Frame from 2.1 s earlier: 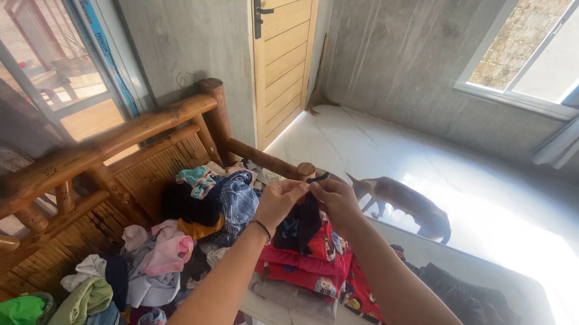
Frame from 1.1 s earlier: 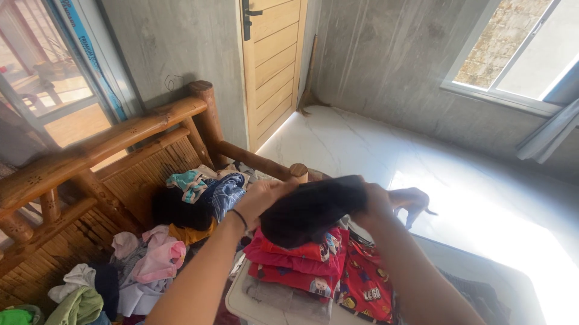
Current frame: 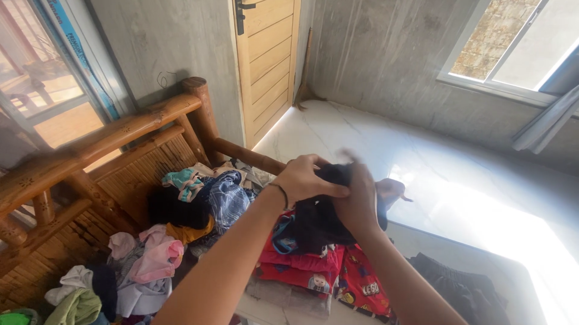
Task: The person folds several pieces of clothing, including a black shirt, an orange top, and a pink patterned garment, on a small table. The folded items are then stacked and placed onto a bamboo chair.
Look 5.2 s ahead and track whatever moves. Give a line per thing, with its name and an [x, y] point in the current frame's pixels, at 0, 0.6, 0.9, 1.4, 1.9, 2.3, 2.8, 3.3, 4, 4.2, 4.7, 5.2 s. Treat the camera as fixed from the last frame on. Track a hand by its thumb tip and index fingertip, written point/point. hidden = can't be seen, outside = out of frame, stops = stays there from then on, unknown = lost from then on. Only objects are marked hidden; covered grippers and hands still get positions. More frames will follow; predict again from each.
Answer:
black shirt with blue trim: [324, 212] [323, 200] [321, 204] [336, 191] [317, 219] [308, 220] [315, 152] [298, 249] [293, 246] [292, 246] [303, 225] [320, 176]
left hand: [348, 194]/[329, 170] [286, 181]/[294, 186] [305, 177]/[309, 185] [327, 162]/[328, 167] [342, 197]/[316, 195] [305, 191]/[302, 195] [277, 118]/[280, 122] [264, 236]/[259, 236] [241, 260]/[242, 260] [237, 260]/[241, 260] [252, 208]/[256, 189] [274, 160]/[275, 140]
right hand: [325, 181]/[344, 151] [351, 174]/[350, 184] [355, 187]/[353, 200] [339, 179]/[335, 183] [355, 188]/[347, 197] [345, 212]/[338, 214] [391, 173]/[398, 156] [350, 279]/[342, 269] [312, 312]/[315, 283] [324, 302]/[320, 289] [354, 235]/[351, 231] [378, 163]/[380, 157]

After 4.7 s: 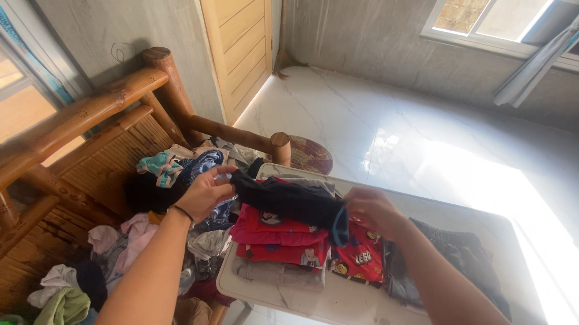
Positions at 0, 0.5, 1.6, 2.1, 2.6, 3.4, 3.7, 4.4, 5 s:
black shirt with blue trim: [291, 203] [305, 149] [297, 138] [294, 125] [284, 159] [282, 211] [281, 213] [280, 211] [281, 217]
left hand: [235, 190]/[237, 169] [252, 136]/[252, 113] [251, 96]/[245, 81] [228, 83]/[220, 84] [233, 137]/[233, 136] [244, 207]/[238, 212] [252, 183]/[255, 180] [253, 188]/[251, 178] [232, 196]/[239, 189]
right hand: [345, 209]/[342, 204] [367, 130]/[369, 123] [353, 117]/[359, 93] [360, 92]/[360, 100] [353, 149]/[348, 150] [326, 208]/[331, 212] [304, 176]/[302, 173] [309, 192]/[302, 173] [322, 208]/[321, 197]

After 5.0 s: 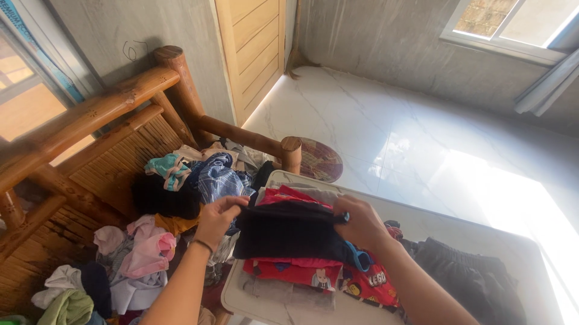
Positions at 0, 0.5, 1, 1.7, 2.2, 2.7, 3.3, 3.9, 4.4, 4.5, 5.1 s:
black shirt with blue trim: [291, 233] [284, 237] [286, 238] [294, 235] [327, 238] [332, 240] [390, 215] [386, 270] [379, 279] [380, 281] [392, 263]
left hand: [240, 209]/[248, 201] [229, 235]/[230, 237] [251, 222]/[252, 235] [253, 198]/[253, 209] [305, 225]/[296, 211] [325, 224]/[314, 231] [387, 228]/[382, 211] [381, 273]/[367, 269] [375, 254]/[366, 240] [374, 255]/[372, 250] [385, 234]/[383, 221]
right hand: [335, 225]/[335, 213] [334, 250]/[329, 241] [300, 254]/[304, 222] [331, 223]/[333, 211] [340, 219]/[339, 217] [354, 226]/[354, 218] [414, 240]/[404, 209] [399, 250]/[398, 245] [387, 265]/[394, 257] [386, 266]/[392, 260] [408, 246]/[407, 231]

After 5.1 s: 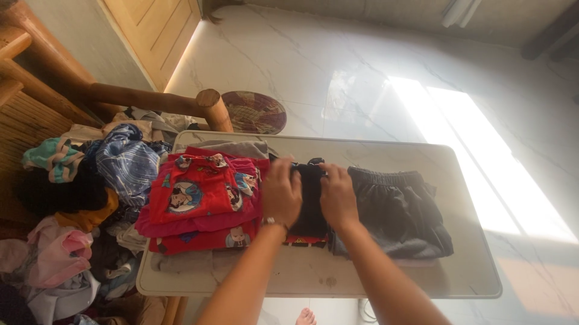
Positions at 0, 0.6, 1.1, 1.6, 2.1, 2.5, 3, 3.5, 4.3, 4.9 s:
black shirt with blue trim: [309, 200] [298, 197] stops
black shorts: [60, 190] [60, 190] [60, 190] [60, 190] [60, 190] [60, 190] [59, 186] [4, 184] outside [218, 50]
teal and pink striped garment: [52, 158] [52, 158] [52, 158] [52, 158] [52, 158] [52, 158] [52, 158] outside [41, 223] [41, 223]
left hand: [298, 173]/[295, 160] [299, 198]/[298, 172] [14, 231]/[13, 222] outside outside [5, 291]/outside [67, 187]/[59, 184] outside outside outside
right hand: [324, 180]/[321, 165] [310, 189]/[313, 170] [57, 195]/[32, 186] outside [17, 324]/[13, 317] [13, 274]/[10, 271] [78, 189]/[88, 169] outside outside outside

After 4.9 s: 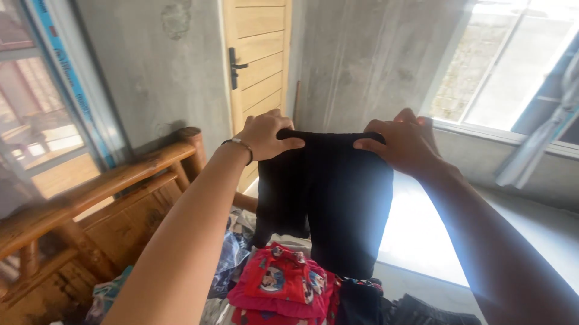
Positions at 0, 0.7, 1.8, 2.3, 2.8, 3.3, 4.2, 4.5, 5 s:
black shorts: [327, 194] [354, 222] [406, 229] [380, 307] [369, 311] [370, 309] outside outside outside
left hand: [306, 143]/[290, 137] [335, 154]/[329, 153] [399, 202]/[397, 192] [375, 296]/[372, 295] [364, 288]/[351, 287] [364, 290]/[353, 298] outside/[419, 295] outside/[451, 324] [387, 272]/[382, 256]
right hand: [356, 140]/[369, 141] [388, 161]/[400, 157] [429, 210]/[445, 206] [405, 320]/[401, 311] [401, 281]/[410, 285] [407, 281]/[414, 301] outside outside/[449, 322] [406, 275]/[401, 263]

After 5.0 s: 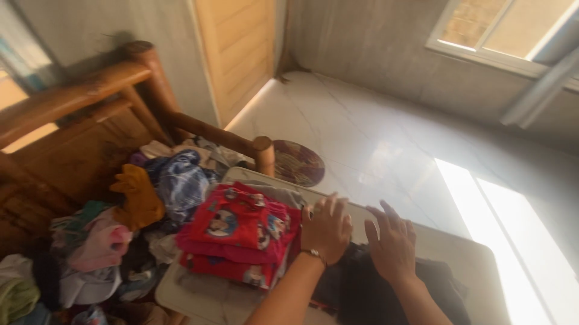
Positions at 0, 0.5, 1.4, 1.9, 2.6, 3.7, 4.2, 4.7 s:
orange top: [138, 197] [138, 197] [131, 182] [129, 168] [265, 120] [389, 247] [376, 252] [382, 256]
left hand: [348, 218]/[346, 201] [167, 166]/[164, 162] [123, 180]/[119, 180] [110, 103]/[115, 105] [236, 78]/[250, 67] [340, 234]/[352, 232] [326, 253]/[331, 249] [354, 240]/[355, 240]
right hand: [368, 223]/[367, 210] [170, 154]/[177, 147] [111, 180]/[119, 162] [117, 126]/[125, 122] [314, 89]/[313, 78] [469, 277]/[462, 269] [436, 297]/[431, 291] [454, 271]/[448, 265]

